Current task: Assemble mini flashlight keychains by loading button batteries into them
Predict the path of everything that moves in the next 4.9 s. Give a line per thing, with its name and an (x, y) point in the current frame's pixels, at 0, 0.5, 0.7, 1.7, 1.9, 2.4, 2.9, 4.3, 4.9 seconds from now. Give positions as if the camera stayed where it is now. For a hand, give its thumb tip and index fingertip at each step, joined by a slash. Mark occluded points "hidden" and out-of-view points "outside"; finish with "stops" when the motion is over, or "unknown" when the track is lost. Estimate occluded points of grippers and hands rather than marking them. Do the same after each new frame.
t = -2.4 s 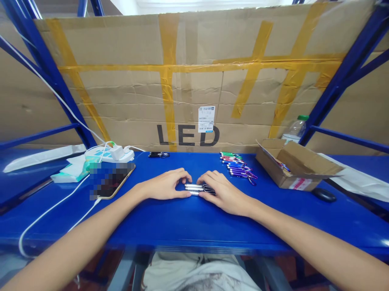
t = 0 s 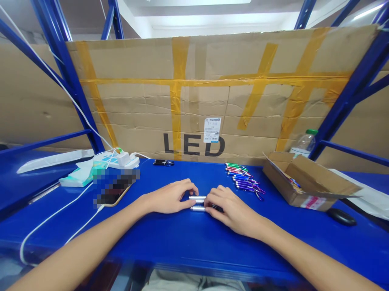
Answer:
right hand: (206, 208)/(207, 211) (206, 208)/(207, 211) (205, 206)/(206, 210) (205, 206)/(203, 200) stops

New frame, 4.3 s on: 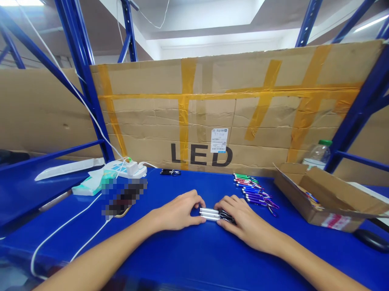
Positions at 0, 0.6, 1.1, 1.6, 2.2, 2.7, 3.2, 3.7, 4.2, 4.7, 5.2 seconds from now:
bunch of silver mini flashlights: (213, 214) (214, 218) (213, 218) (214, 218) (221, 219) (232, 220) (261, 219) (264, 210) (265, 214) (266, 215) hidden
left hand: (204, 220)/(204, 211) (207, 222)/(206, 212) (206, 221)/(206, 213) (206, 221)/(206, 213) (207, 221)/(207, 212) (207, 212)/(205, 205) (205, 211)/(203, 205) (203, 209)/(201, 204) (202, 207)/(200, 201) (180, 182)/(182, 174) (174, 178)/(171, 168)
right hand: (217, 220)/(215, 216) (218, 222)/(215, 216) (218, 222)/(214, 215) (218, 221)/(214, 216) (221, 222)/(216, 211) (234, 223)/(232, 217) (267, 221)/(266, 219) (270, 210)/(266, 208) (265, 219)/(262, 209) (260, 206)/(266, 208) (236, 202)/(243, 208)

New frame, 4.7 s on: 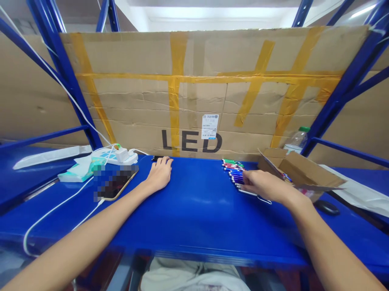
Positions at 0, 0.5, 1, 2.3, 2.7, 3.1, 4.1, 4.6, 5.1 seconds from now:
bunch of black mini flashlights: (161, 159) (163, 159) (162, 158) (196, 191) (193, 192) (194, 192) (194, 191) (196, 192) (197, 190)
left hand: (170, 167)/(173, 160) (165, 164)/(162, 155) (163, 162)/(163, 155) (197, 196)/(198, 189) (198, 199)/(199, 191) (199, 199)/(199, 190) (197, 197)/(197, 189) (199, 202)/(196, 196) (198, 196)/(197, 191)
right hand: (243, 185)/(248, 187) (222, 183)/(228, 187) (218, 187)/(224, 192) (211, 194)/(210, 192) (207, 197)/(203, 192) (205, 199)/(197, 182) (208, 191)/(209, 191) (205, 198)/(207, 198) (207, 191)/(210, 194)

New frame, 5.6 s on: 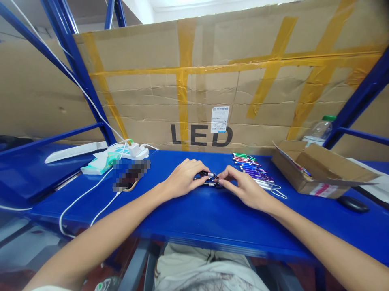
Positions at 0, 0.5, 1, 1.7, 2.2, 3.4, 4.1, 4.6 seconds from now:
bunch of black mini flashlights: (208, 179) (211, 180) (213, 182) (213, 181) (212, 180) (213, 183) (215, 183) (217, 184)
left hand: (209, 177)/(208, 174) (211, 181)/(207, 182) (215, 188)/(214, 184) (215, 186)/(214, 184) (213, 185)/(211, 180) (214, 185)/(215, 181) (215, 184)/(218, 184) (218, 185)/(215, 189)
right hand: (219, 180)/(222, 183) (219, 183)/(212, 178) (221, 181)/(214, 179) (224, 180)/(216, 172) (221, 178)/(217, 173) (219, 181)/(226, 192) (216, 183)/(224, 189) (227, 183)/(231, 190)

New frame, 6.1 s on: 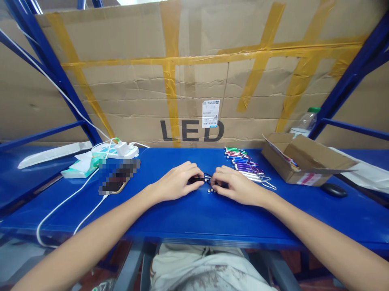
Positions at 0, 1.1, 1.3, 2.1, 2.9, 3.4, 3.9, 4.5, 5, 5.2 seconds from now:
left hand: (203, 183)/(202, 181) (201, 181)/(199, 181) (196, 175)/(196, 175) (188, 174)/(188, 181) (187, 177)/(181, 180) (187, 178)/(184, 183) (187, 179)/(185, 185) (187, 179)/(184, 185) (198, 183)/(188, 187) (207, 199)/(192, 193)
right hand: (214, 186)/(215, 189) (217, 174)/(216, 177) (223, 165)/(221, 167) (216, 172)/(216, 177) (229, 170)/(216, 159) (232, 172)/(223, 178) (226, 175)/(218, 181) (223, 178)/(215, 185) (216, 182)/(209, 186) (210, 186)/(208, 189)

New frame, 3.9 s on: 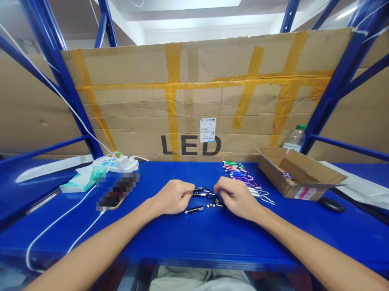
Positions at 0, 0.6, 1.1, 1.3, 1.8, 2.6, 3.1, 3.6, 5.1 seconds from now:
single black mini flashlight: (194, 210) (194, 210) (194, 210) (197, 209) (195, 205) (197, 195) (198, 199) (199, 201) hidden
left hand: (187, 193)/(184, 199) (187, 194)/(184, 199) (197, 197)/(188, 202) (206, 214)/(192, 208) (201, 210)/(193, 205) (201, 197)/(198, 193) (201, 202)/(202, 196) (199, 202)/(201, 200) (198, 200)/(194, 198)
right hand: (224, 189)/(217, 196) (222, 193)/(214, 200) (215, 196)/(208, 200) (209, 201)/(207, 204) (210, 195)/(207, 199) (209, 201)/(208, 204) (210, 195)/(209, 199) (211, 192)/(211, 198) (210, 198)/(211, 201)

